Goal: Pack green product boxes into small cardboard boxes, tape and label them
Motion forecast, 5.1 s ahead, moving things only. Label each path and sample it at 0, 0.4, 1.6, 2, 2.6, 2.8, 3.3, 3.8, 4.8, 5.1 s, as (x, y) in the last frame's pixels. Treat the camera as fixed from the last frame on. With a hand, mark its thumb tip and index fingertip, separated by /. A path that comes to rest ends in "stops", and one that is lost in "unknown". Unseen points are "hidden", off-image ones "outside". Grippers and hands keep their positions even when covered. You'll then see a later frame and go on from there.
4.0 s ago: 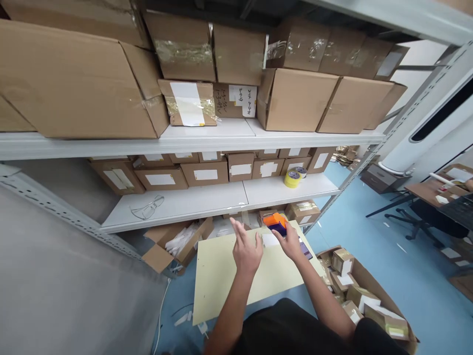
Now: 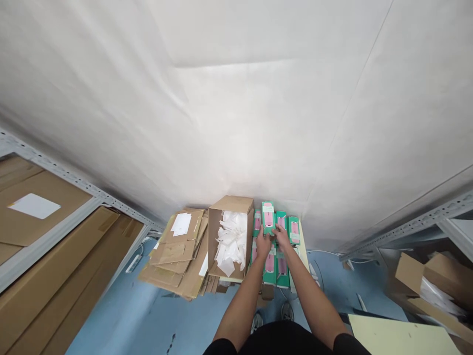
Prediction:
green and pink product box: (268, 218) (294, 238) outside outside outside outside outside outside outside outside
left hand: (270, 233)/(264, 224) (289, 255)/(288, 242) outside unknown
right hand: (271, 228)/(271, 224) (296, 253)/(299, 243) outside outside outside outside outside outside outside outside

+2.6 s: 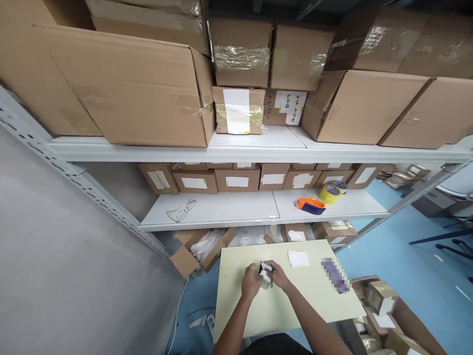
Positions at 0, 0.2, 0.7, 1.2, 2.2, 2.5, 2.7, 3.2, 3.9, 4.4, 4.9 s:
white tumbler: hidden hidden (268, 280) (266, 278) (270, 275) (271, 276) (270, 274) (277, 264) (283, 262) (306, 262) (326, 265)
left hand: (260, 277)/(260, 268) (264, 278)/(268, 263) (260, 274)/(261, 275) (257, 274)/(256, 283) (265, 277)/(266, 263) (269, 289)/(268, 266) (268, 288)/(268, 267) (267, 288)/(267, 266) (278, 280)/(267, 252) (313, 261)/(300, 238) (335, 260)/(309, 229)
right hand: (266, 273)/(264, 265) (272, 274)/(270, 263) (267, 285)/(269, 266) (267, 285)/(266, 268) (279, 275)/(274, 269) (273, 284)/(273, 271) (270, 284)/(271, 271) (281, 260)/(289, 251) (285, 250)/(293, 242) (315, 285)/(308, 244) (335, 294)/(333, 249)

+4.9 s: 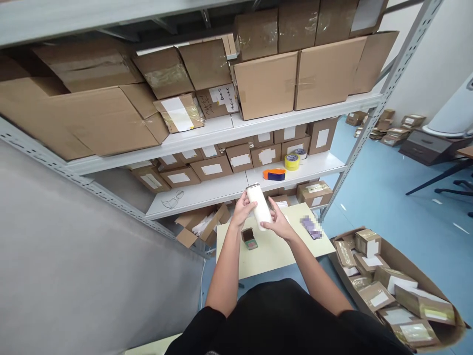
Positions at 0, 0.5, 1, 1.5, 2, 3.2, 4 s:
white tumbler: (259, 207) (262, 213) (252, 217) (239, 224) (242, 229) (249, 234) hidden
left hand: (258, 200)/(250, 187) (263, 207)/(251, 193) (247, 202)/(246, 198) (235, 217)/(231, 211) (241, 226)/(236, 217) (249, 235)/(247, 230) (248, 241)/(246, 235)
right hand: (260, 222)/(269, 197) (263, 232)/(274, 203) (252, 234)/(259, 207) (253, 237)/(253, 226) (257, 234)/(257, 239) (255, 240)/(252, 236) (254, 239)/(254, 234)

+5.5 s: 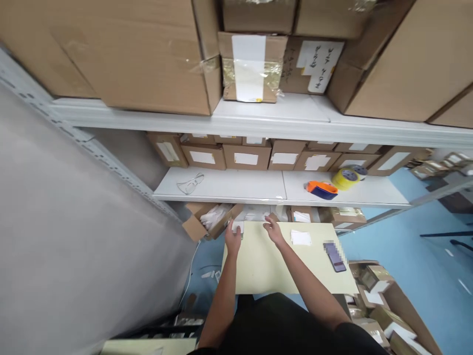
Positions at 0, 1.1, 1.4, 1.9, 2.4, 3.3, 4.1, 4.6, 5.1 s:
orange and blue tape dispenser: (322, 190) (318, 229) (320, 259) (321, 269) (326, 275) stops
left hand: (240, 225)/(235, 219) (303, 258)/(302, 250) (311, 276)/(309, 268) (300, 298)/(299, 287) (273, 350)/(269, 327) outside unknown
right hand: (263, 224)/(263, 217) (324, 240)/(322, 238) (329, 272)/(325, 267) (326, 279)/(326, 276) (298, 302)/(294, 289) outside unknown

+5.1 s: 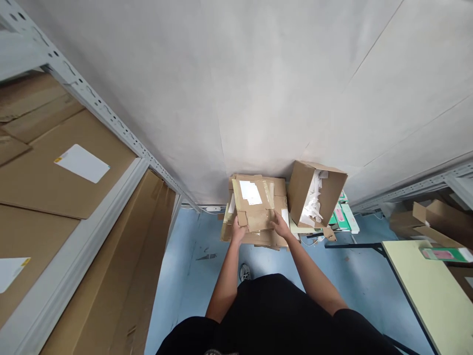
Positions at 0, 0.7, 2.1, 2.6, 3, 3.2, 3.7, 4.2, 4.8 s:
small brown cardboard box with white label: (253, 203) (299, 202) outside outside outside outside outside outside outside
left hand: (250, 225)/(242, 214) (275, 229)/(260, 206) (464, 256)/(468, 251) unknown
right hand: (271, 222)/(272, 209) (319, 221)/(313, 206) outside (460, 309)/(458, 308) (440, 294)/(448, 290) (453, 309)/(460, 304) (470, 316)/(464, 309) outside outside

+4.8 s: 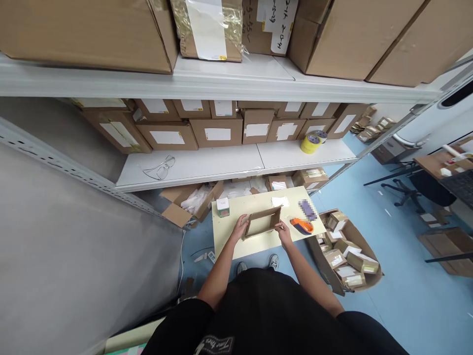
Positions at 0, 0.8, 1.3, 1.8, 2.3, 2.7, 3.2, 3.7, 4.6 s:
orange and blue tape dispenser: (302, 226) (302, 226) (302, 226) (302, 226) (302, 226) (298, 222) (300, 223) (279, 217) (279, 222)
small brown cardboard box with white label: (262, 222) (258, 225) (258, 223) (259, 223) (260, 228) (267, 222) (269, 223) (268, 225) (282, 228)
left hand: (248, 219)/(247, 214) (246, 222)/(244, 213) (242, 222)/(245, 217) (248, 222)/(241, 214) (250, 223)/(239, 217) (257, 219)/(246, 213) (257, 220)/(247, 218) (259, 219)/(250, 217) (270, 218)/(268, 218)
right hand: (275, 226)/(275, 226) (274, 228)/(277, 228) (275, 223)/(278, 225) (273, 223)/(275, 224) (275, 228)/(275, 225) (301, 222)/(301, 219) (300, 227)/(301, 224) (285, 223)/(282, 215) (286, 226)/(283, 222)

